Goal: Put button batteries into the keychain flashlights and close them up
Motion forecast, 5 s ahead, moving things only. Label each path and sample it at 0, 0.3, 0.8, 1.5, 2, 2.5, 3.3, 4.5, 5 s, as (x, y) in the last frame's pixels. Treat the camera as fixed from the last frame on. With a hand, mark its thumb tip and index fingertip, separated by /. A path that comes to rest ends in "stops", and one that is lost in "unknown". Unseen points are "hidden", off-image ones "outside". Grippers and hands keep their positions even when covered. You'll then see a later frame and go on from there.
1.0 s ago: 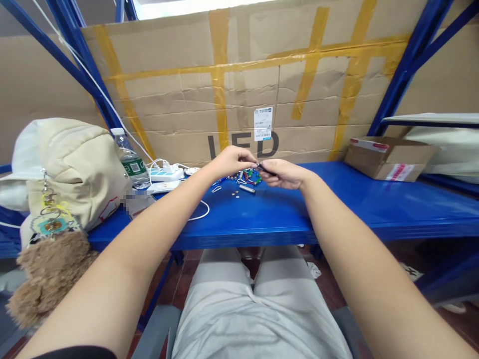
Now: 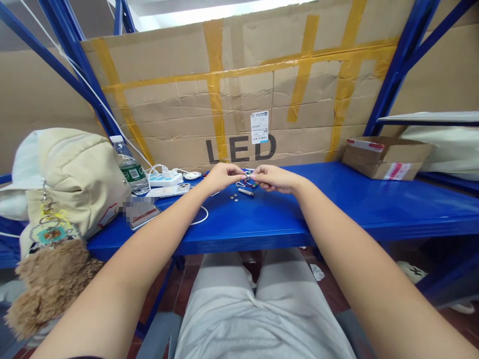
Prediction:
black keychain flashlight: (251, 177) (251, 176) (290, 148) (288, 149) (272, 153) (272, 151) (257, 164) (255, 173) (257, 167)
flashlight end cap with clip: hidden hidden (279, 178) hidden hidden hidden (249, 161) (246, 175) (250, 167)
left hand: (246, 178)/(246, 177) (247, 177)/(246, 176) (266, 177)/(268, 177) (268, 192)/(271, 191) (272, 200)/(274, 196) (272, 202)/(262, 198) (251, 161)/(252, 161) (247, 176)/(244, 187) (247, 171)/(246, 181)
right hand: (247, 175)/(255, 179) (248, 175)/(260, 179) (289, 136)/(290, 147) (289, 140)/(288, 148) (272, 150)/(273, 157) (272, 148)/(274, 156) (249, 165)/(252, 167) (255, 177)/(251, 174) (251, 170)/(247, 166)

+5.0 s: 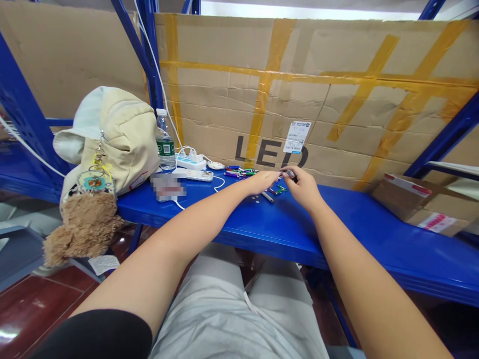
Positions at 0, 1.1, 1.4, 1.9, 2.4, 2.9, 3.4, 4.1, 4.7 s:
right hand: (284, 176)/(279, 171) (286, 179)/(286, 170) (283, 176)/(291, 184) (285, 179)/(291, 183) (287, 167)/(294, 177) (280, 174)/(289, 179) (283, 174)/(291, 178) (283, 169)/(291, 178) (285, 175)/(289, 183)

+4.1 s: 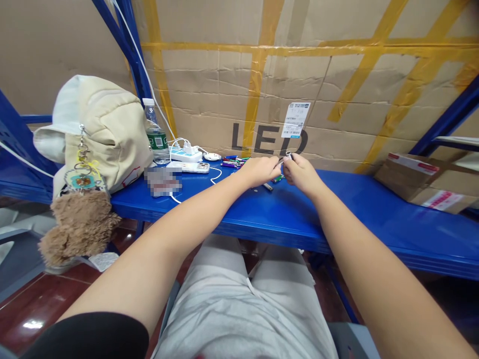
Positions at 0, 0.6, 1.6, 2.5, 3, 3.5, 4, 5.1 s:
silver keychain flashlight: (268, 186) (268, 186) (268, 186) (266, 183) (269, 175) (271, 174) (271, 175) (274, 177)
button battery: hidden hidden (252, 187) (252, 187) (260, 175) (267, 173) hidden hidden
left hand: (282, 164)/(276, 167) (277, 161)/(272, 163) (264, 159)/(261, 167) (253, 189)/(251, 187) (254, 177)/(258, 178) (264, 174)/(268, 173) (264, 178)/(267, 176) (259, 185)/(258, 184)
right hand: (280, 155)/(289, 163) (283, 160)/(288, 169) (283, 165)/(283, 171) (265, 184)/(268, 188) (270, 181)/(265, 177) (271, 180)/(267, 180) stops

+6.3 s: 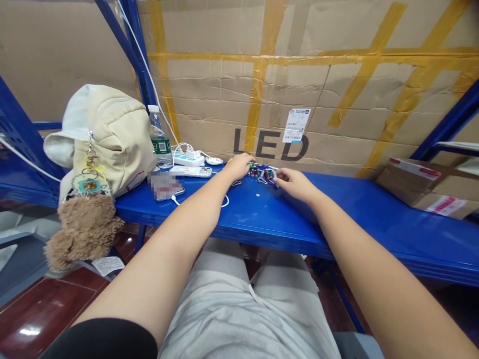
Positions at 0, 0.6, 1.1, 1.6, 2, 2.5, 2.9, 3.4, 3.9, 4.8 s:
flashlight end cap with clip: (237, 183) (242, 179) (247, 176) (266, 168) (268, 171) (267, 177) (268, 179) (270, 175) (272, 178) (276, 175)
left hand: (250, 163)/(256, 162) (249, 178)/(249, 176) (248, 179)/(251, 177) (269, 169)/(271, 164) (268, 174)/(270, 169) (264, 180)/(266, 180) (264, 179)/(266, 181) (267, 175)/(267, 178) (270, 177)/(271, 179) (272, 176)/(275, 178)
right hand: (274, 179)/(272, 179) (272, 182)/(271, 183) (272, 182)/(270, 183) (272, 181)/(269, 181) (273, 179)/(269, 182) (273, 177)/(269, 180) (274, 181)/(272, 185) (274, 179)/(273, 186) (268, 179)/(281, 184) (272, 172)/(274, 181)

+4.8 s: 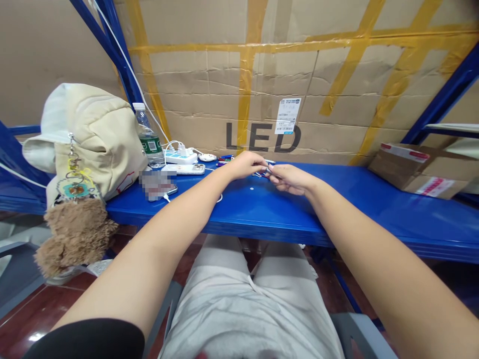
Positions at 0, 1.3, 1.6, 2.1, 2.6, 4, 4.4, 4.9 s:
flashlight end cap with clip: (266, 168) (267, 166) (268, 162) (268, 166) (264, 163) (265, 170) (264, 173) (270, 177)
left hand: (265, 169)/(268, 171) (268, 166)/(269, 170) (268, 162)/(270, 165) (271, 166)/(271, 169) (265, 165)/(265, 164) (265, 173)/(266, 169) (262, 177)/(265, 173) (272, 187)/(270, 179)
right hand: (264, 165)/(267, 174) (266, 164)/(268, 172) (268, 160)/(269, 169) (268, 162)/(267, 170) (268, 165)/(271, 173) (267, 171)/(272, 173) (265, 172)/(273, 175) (272, 174)/(280, 177)

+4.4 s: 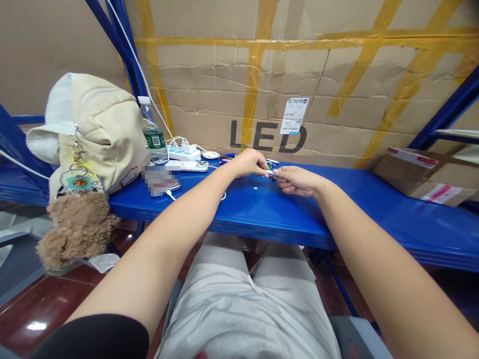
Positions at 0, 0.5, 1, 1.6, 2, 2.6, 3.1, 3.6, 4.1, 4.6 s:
silver keychain flashlight: (275, 175) (281, 177) (282, 178) (279, 179) (280, 182) (271, 179) (277, 171) (286, 168) (285, 169) (284, 171)
flashlight end cap with clip: (268, 173) (274, 177) (276, 177) (272, 176) (271, 178) (254, 180) (254, 183) (250, 179) (250, 180) (252, 183)
left hand: (266, 177)/(269, 172) (277, 187)/(275, 178) (277, 187)/(274, 179) (274, 179)/(268, 179) (270, 181)/(270, 180) (257, 180)/(258, 182) (256, 181)/(258, 186) (253, 176)/(254, 180) (251, 178)/(254, 182) (254, 182)/(255, 185)
right hand: (269, 172)/(278, 175) (278, 174)/(286, 177) (279, 174)/(288, 177) (272, 171)/(278, 181) (270, 181)/(275, 187) (273, 181)/(270, 183) (282, 170)/(277, 175) (287, 168)/(283, 171) (281, 169)/(271, 167) (279, 174)/(274, 172)

